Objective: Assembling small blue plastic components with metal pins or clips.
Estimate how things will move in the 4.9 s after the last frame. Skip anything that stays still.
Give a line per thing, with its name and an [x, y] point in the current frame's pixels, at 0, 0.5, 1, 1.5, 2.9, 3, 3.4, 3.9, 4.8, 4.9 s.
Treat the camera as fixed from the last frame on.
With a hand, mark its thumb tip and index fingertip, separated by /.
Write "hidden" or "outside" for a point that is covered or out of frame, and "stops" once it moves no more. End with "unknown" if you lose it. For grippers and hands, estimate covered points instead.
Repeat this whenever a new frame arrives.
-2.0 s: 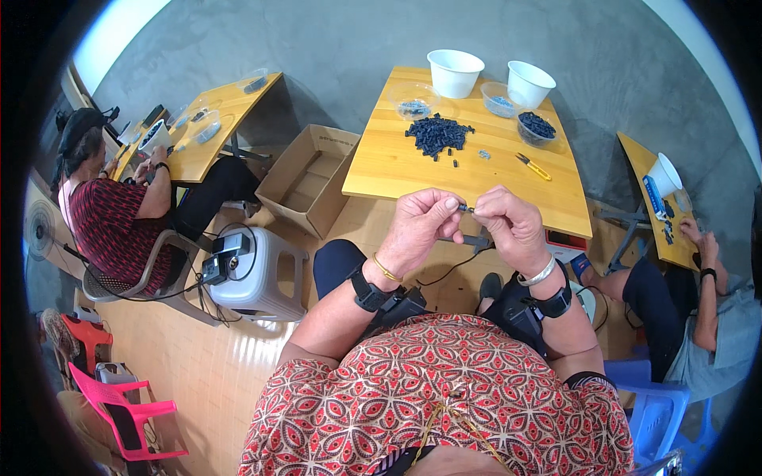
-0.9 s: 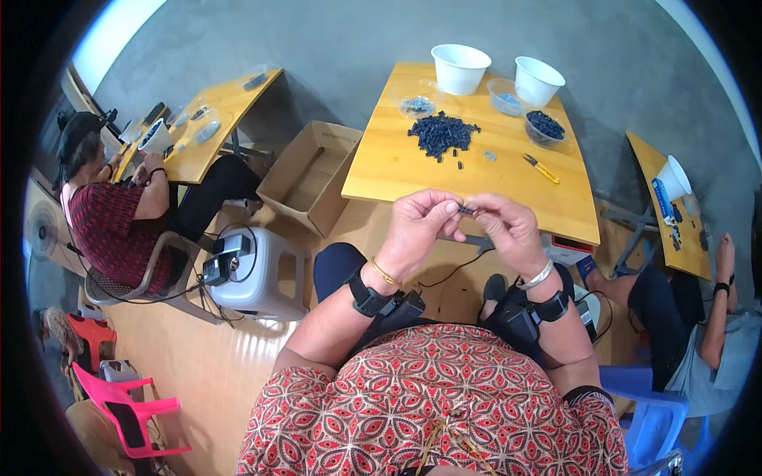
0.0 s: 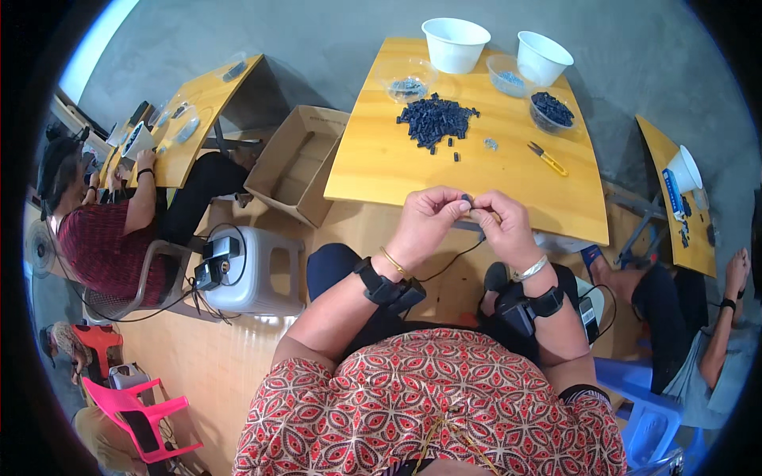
dark blue plastic clip assembly: [467, 200] [469, 194] hidden hidden [478, 202] [483, 207] [480, 220] [497, 223] hidden hidden
left hand: [460, 207]/[467, 203] [463, 201]/[463, 197] [460, 203]/[460, 204] [460, 202]/[460, 206] [472, 200]/[470, 214] [467, 202]/[468, 217] [465, 228]/[468, 220] [483, 227]/[486, 224] [444, 179]/[445, 179] [444, 180]/[445, 179]
right hand: [472, 213]/[475, 212] [474, 202]/[474, 198] [471, 170]/[464, 166] [466, 176]/[462, 178] [487, 215]/[490, 207] [493, 219]/[496, 210] [493, 231]/[496, 222] [503, 237]/[507, 225] [489, 144]/[488, 143] [478, 143]/[478, 141]

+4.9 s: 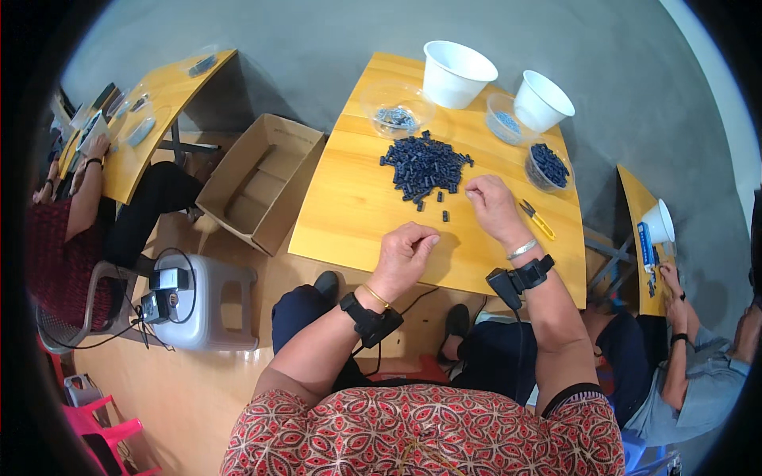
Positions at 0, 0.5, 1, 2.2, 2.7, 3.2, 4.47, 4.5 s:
left hand: [432, 240]/[432, 239] [442, 258]/[445, 249] [439, 253]/[440, 243] [428, 246]/[427, 243] [408, 249]/[405, 246] [409, 259]/[407, 250] [409, 237]/[385, 193] [409, 237]/[384, 194]
right hand: [471, 196]/[471, 194] [455, 206]/[453, 200] [451, 216]/[447, 207] [457, 230]/[458, 208] [421, 193]/[410, 175] [375, 204]/[368, 175] [428, 253]/[433, 214] [428, 252]/[432, 213]

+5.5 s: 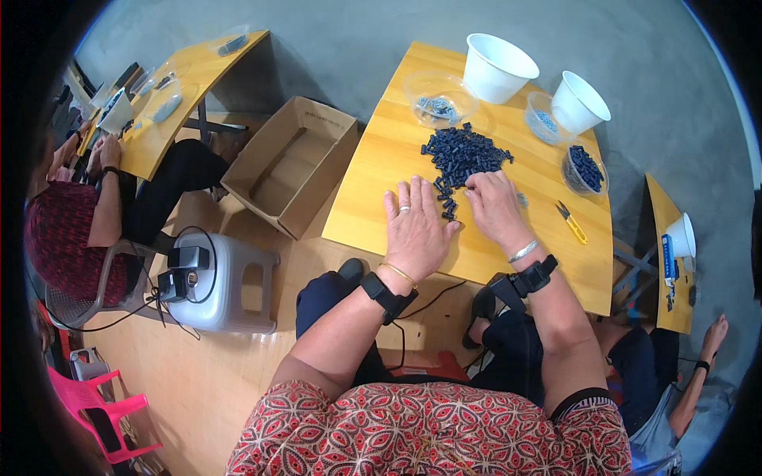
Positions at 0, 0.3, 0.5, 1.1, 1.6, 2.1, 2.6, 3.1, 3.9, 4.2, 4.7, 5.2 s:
dark blue plastic housing: hidden hidden hidden hidden hidden hidden hidden hidden [445, 207] [444, 218] [471, 234] [469, 233]
small metal spring clip: hidden hidden hidden hidden hidden hidden hidden hidden [498, 223] [500, 228] [493, 236] [478, 236]
left hand: [451, 225]/[422, 185] [447, 222]/[419, 182] [444, 221]/[418, 181] [445, 230]/[446, 214] [473, 258]/[474, 251] [472, 256]/[475, 249] [473, 256]/[476, 249] [475, 266]/[474, 265] [439, 226]/[442, 221] [437, 230]/[440, 225] [464, 238]/[468, 232] [467, 242]/[471, 228]
right hand: [471, 195]/[470, 189] [478, 206]/[478, 204] [489, 220]/[486, 215] [529, 211]/[530, 208] [529, 215]/[530, 213] [529, 219]/[528, 215] [531, 218]/[533, 214] [528, 220]/[533, 217] [502, 224]/[497, 220] [505, 228]/[502, 224] [496, 235]/[497, 231] [480, 238]/[481, 235]

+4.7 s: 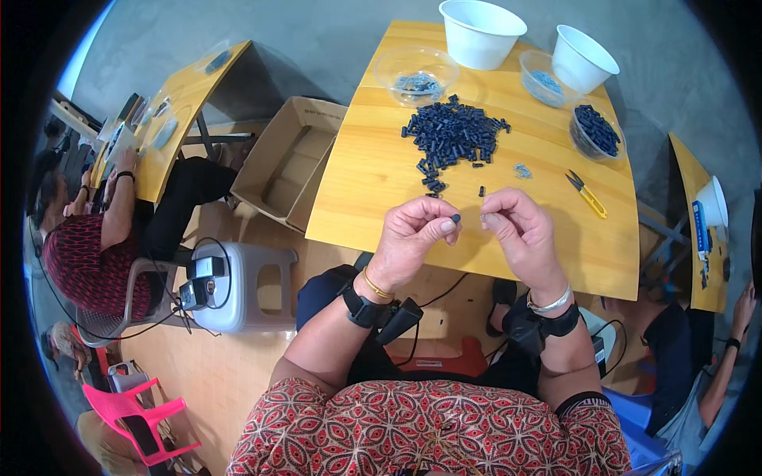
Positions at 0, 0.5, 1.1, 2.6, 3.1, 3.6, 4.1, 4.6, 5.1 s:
small metal spring clip: [482, 219] [465, 221] hidden hidden hidden hidden hidden hidden hidden
small dark blue plastic lever: [482, 190] [482, 190] [482, 190] [482, 190] [486, 188] [482, 212] [471, 222] [466, 227] [463, 232]
left hand: [449, 225]/[454, 217] [455, 228]/[458, 212] [456, 229]/[459, 222] [452, 218]/[458, 214] [452, 218]/[457, 212] [452, 224]/[459, 214] [453, 225]/[459, 218] [456, 232]/[461, 228] [456, 234]/[462, 233]
right hand: [485, 218]/[485, 213] [469, 223]/[468, 220] [476, 220]/[472, 217] [507, 201]/[508, 195] [490, 197]/[488, 188] [489, 215]/[486, 207] [476, 228]/[481, 224] [472, 234]/[473, 233] [471, 236]/[471, 237]

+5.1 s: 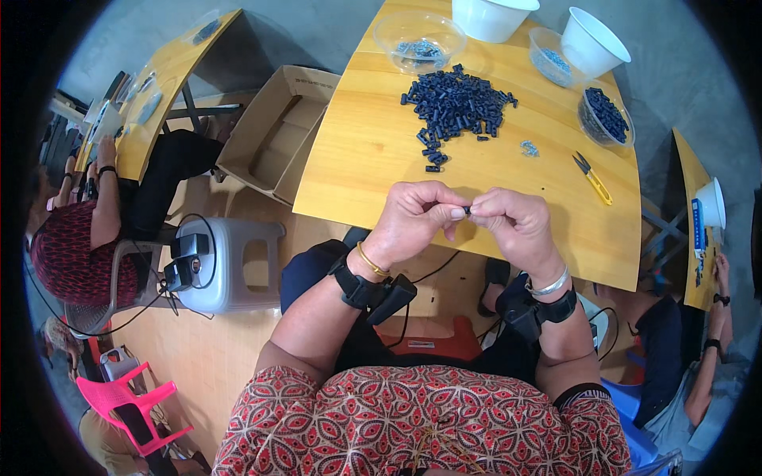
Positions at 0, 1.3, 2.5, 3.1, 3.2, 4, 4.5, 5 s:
dark blue plastic housing: [466, 211] [482, 210] hidden [475, 184] [481, 191] [487, 194] hidden hidden
left hand: [459, 212]/[465, 211] [473, 216]/[476, 212] [479, 235]/[479, 238] [470, 190]/[474, 194] [471, 192]/[477, 197] [468, 195]/[473, 199] [491, 222]/[494, 220] [486, 248]/[485, 246]
right hand: [476, 216]/[476, 217] [494, 218]/[492, 214] [496, 201]/[496, 204] [488, 200]/[491, 190] [488, 200]/[492, 191] [505, 196]/[505, 185] [577, 132]/[578, 125] [485, 146]/[489, 142]

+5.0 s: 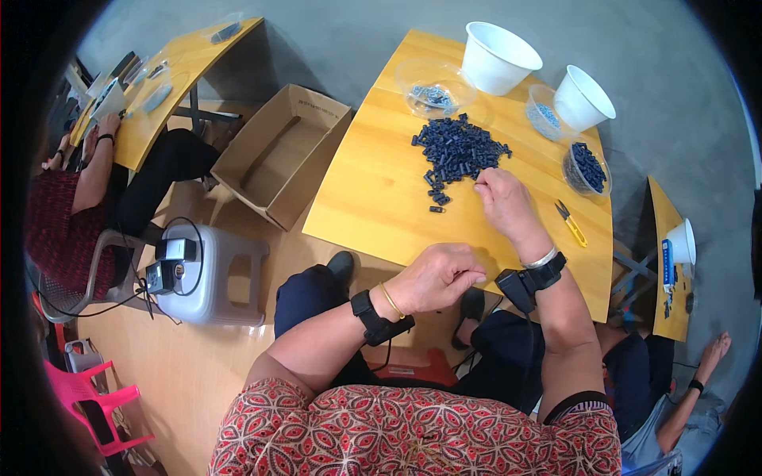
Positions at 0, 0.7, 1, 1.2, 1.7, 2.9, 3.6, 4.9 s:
small dark blue plastic lever: [476, 180] [509, 205] [523, 217] stops
dark blue plastic housing: [437, 209] [439, 206] [439, 208] [440, 210] hidden [474, 230] [474, 230] [465, 223]
left hand: [477, 279]/[476, 277] [433, 220]/[434, 218] [435, 220]/[436, 210] [434, 217]/[436, 210] [461, 231]/[460, 229] [465, 234]/[474, 231] [468, 236]/[474, 231] [463, 229]/[470, 220]
right hand: [479, 189]/[483, 186] [483, 227]/[483, 222] [521, 209]/[520, 205] [521, 203]/[519, 198] [524, 207]/[523, 201] [491, 230]/[491, 226] [483, 230]/[487, 229] [490, 230]/[493, 229]

